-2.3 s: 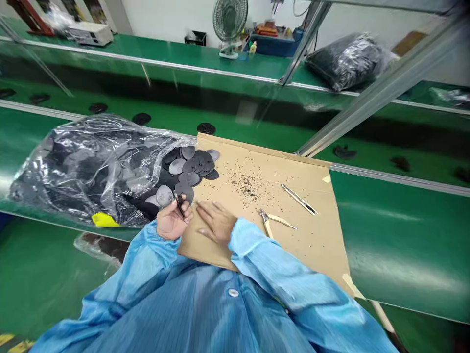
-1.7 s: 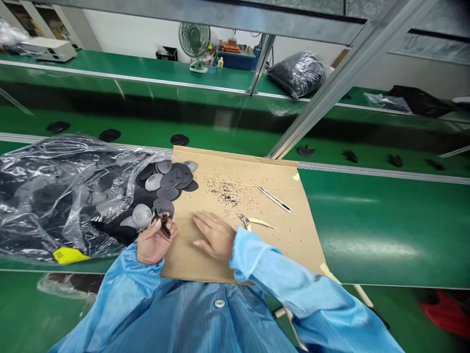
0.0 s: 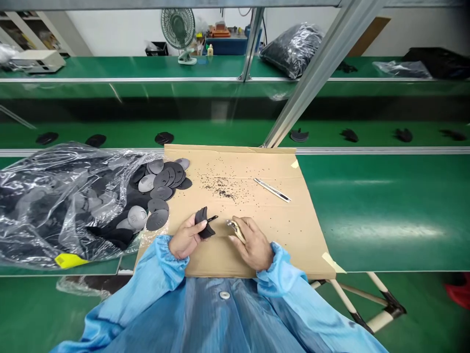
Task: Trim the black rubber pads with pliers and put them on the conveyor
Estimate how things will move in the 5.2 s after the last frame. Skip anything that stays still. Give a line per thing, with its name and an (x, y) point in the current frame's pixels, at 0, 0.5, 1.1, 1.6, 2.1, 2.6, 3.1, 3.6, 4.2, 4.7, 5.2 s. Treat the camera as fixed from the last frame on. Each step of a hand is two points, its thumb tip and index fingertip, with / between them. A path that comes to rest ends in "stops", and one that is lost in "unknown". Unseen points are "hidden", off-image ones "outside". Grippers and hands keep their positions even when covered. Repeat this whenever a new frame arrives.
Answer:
cream-handled cutting pliers: (236, 230) (231, 229) (233, 222) (224, 232) (211, 231) (211, 232) (209, 231) (227, 214) (180, 183) (207, 187) (218, 207)
black curved pad with stem: (204, 223) (205, 225) (203, 214) (196, 221) (197, 223) (195, 223) (196, 225) (195, 216) (180, 225) (171, 216) (190, 217)
flat black oval disc: hidden hidden hidden hidden hidden hidden hidden hidden hidden (198, 202) (202, 216)
left hand: (208, 222)/(208, 217) (208, 224)/(209, 217) (205, 217)/(203, 209) (196, 210)/(198, 211) (198, 214)/(200, 212) (197, 214)/(198, 211) (198, 216)/(199, 212) (193, 214)/(192, 209) (185, 229)/(181, 224) (180, 220)/(178, 213) (198, 218)/(197, 208)
right hand: (232, 237)/(231, 218) (228, 233)/(225, 219) (229, 226)/(222, 223) (220, 237)/(217, 221) (214, 238)/(211, 221) (215, 239)/(212, 223) (219, 239)/(212, 225) (219, 219)/(216, 216) (180, 188)/(179, 182) (198, 202)/(199, 195) (204, 216)/(208, 208)

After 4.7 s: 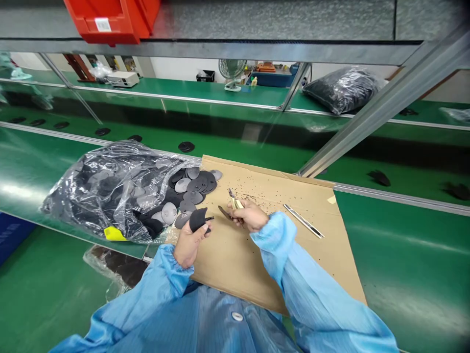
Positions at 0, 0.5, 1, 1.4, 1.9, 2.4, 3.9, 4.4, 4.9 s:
cream-handled cutting pliers: (236, 201) (245, 223) (243, 223) (247, 224) (246, 236) (257, 230) (273, 226) stops
black curved pad with stem: (198, 220) (213, 226) (223, 226) (222, 221) (222, 229) (222, 215) (199, 145) stops
black curved pad with stem: (337, 170) (337, 170) (337, 170) (337, 170) (337, 170) (337, 170) (337, 170) (337, 170) (381, 152)
flat black oval disc: (225, 213) (225, 227) (234, 226) (225, 221) (224, 226) (227, 217) (199, 145) stops
left hand: (209, 225)/(206, 218) (227, 228)/(224, 219) (227, 228)/(228, 222) (225, 221)/(226, 219) (227, 226)/(229, 225) (233, 216)/(229, 206) (298, 166)/(296, 160) unknown
right hand: (227, 213)/(228, 207) (232, 228)/(235, 221) (228, 228)/(232, 220) (232, 226)/(234, 219) (235, 231)/(234, 229) (247, 227)/(248, 221) (270, 222)/(267, 220) unknown

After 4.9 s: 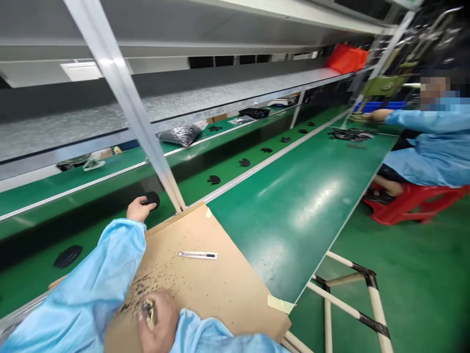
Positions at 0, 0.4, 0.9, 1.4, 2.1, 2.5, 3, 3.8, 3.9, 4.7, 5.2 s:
cream-handled cutting pliers: (150, 314) (154, 308) outside outside outside outside outside outside outside outside outside
black curved pad with stem: (151, 200) (103, 289) outside outside outside outside outside outside outside outside outside
left hand: (156, 204)/(150, 200) (94, 305)/(86, 288) outside outside outside outside outside outside outside outside outside
right hand: (141, 307)/(142, 302) (144, 310)/(146, 298) outside outside outside/(134, 350) outside outside outside outside outside outside

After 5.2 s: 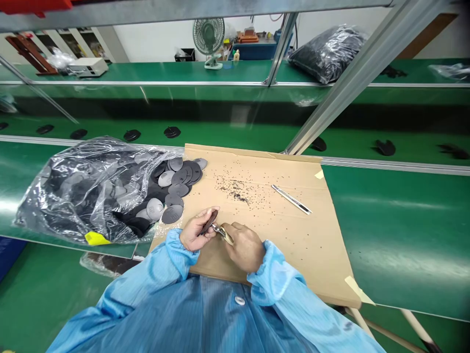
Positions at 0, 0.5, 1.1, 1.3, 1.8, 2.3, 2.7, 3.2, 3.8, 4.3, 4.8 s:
cream-handled cutting pliers: (222, 233) (225, 232) (180, 210) (170, 212) (233, 208) (235, 215) (240, 215) (234, 223) (233, 229) (243, 226) (251, 221)
black curved pad with stem: (209, 222) (211, 218) (186, 238) (178, 242) (199, 210) (209, 213) (211, 217) (214, 217) (216, 223) (208, 199) (205, 141)
flat black oval disc: (173, 214) (173, 214) (173, 214) (169, 218) (218, 209) (220, 215) (224, 219) (216, 215) (218, 220) (213, 200) (205, 141)
left hand: (213, 212)/(218, 209) (214, 209)/(216, 207) (179, 250)/(184, 240) (171, 251)/(176, 245) (201, 216)/(202, 209) (218, 217)/(217, 210) (222, 221)/(222, 214) (215, 214)/(219, 214) (217, 219)/(221, 222) (216, 198)/(210, 188) (246, 151)/(247, 143)
right hand: (225, 238)/(221, 233) (219, 237)/(217, 236) (180, 216)/(175, 204) (173, 219)/(167, 207) (219, 208)/(223, 207) (221, 217)/(225, 215) (224, 220)/(231, 213) (223, 224)/(222, 217) (224, 227)/(220, 224) (233, 222)/(232, 218) (242, 216)/(239, 218)

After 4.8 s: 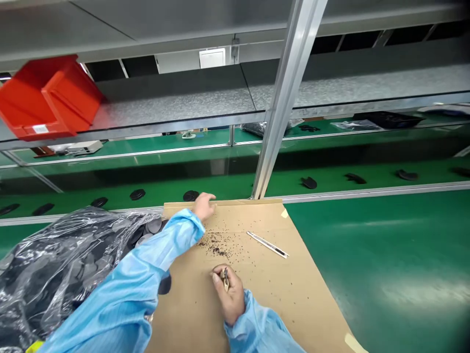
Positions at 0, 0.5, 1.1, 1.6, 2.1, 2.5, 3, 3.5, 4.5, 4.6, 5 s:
cream-handled cutting pliers: (225, 279) (231, 271) (234, 267) (236, 267) (214, 282) (209, 289) (209, 289) (216, 286) (201, 299) stops
black curved pad with stem: (268, 192) (268, 192) (251, 182) (211, 234) (182, 285) (175, 287) (176, 289) (179, 279) (180, 291) (180, 291) (183, 294)
left hand: (215, 204)/(215, 197) (251, 189)/(248, 189) (249, 189)/(246, 186) (212, 224)/(209, 212) (191, 278)/(192, 273) (184, 280)/(184, 275) (185, 281)/(186, 275) (185, 275)/(183, 262) (188, 276)/(192, 272) (188, 276)/(192, 272) (191, 279)/(196, 276)
right hand: (215, 275)/(214, 278) (220, 265)/(218, 266) (229, 260)/(224, 263) (225, 261)/(225, 259) (204, 283)/(204, 276) (205, 290)/(203, 285) (209, 291)/(207, 289) (208, 289)/(206, 291) (200, 303)/(199, 301) (201, 303)/(200, 301) (208, 305)/(204, 302)

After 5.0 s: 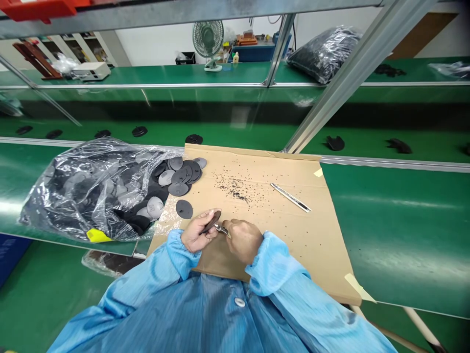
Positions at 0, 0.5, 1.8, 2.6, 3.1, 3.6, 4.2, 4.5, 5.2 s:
cream-handled cutting pliers: (222, 229) (229, 224) (195, 211) (217, 210) (227, 213) (229, 215) (227, 213) (230, 212) (228, 222)
black curved pad with stem: (211, 222) (211, 216) (169, 217) (188, 214) (196, 217) (199, 214) (200, 217) (202, 217) (207, 217)
flat black oval disc: (184, 209) (184, 209) (190, 206) (195, 215) (207, 217) (210, 216) (211, 217) (212, 217) (208, 214)
left hand: (216, 212)/(220, 211) (212, 207)/(213, 207) (175, 216)/(176, 217) (199, 217)/(199, 210) (206, 219)/(203, 209) (210, 216)/(207, 207) (211, 218)/(209, 210) (213, 219)/(211, 211) (209, 214)/(212, 215)
right hand: (229, 233)/(224, 231) (221, 227)/(220, 229) (199, 213)/(190, 209) (203, 212)/(203, 204) (213, 213)/(216, 208) (216, 214)/(218, 209) (210, 217)/(216, 208) (212, 217)/(221, 211) (216, 218)/(214, 216)

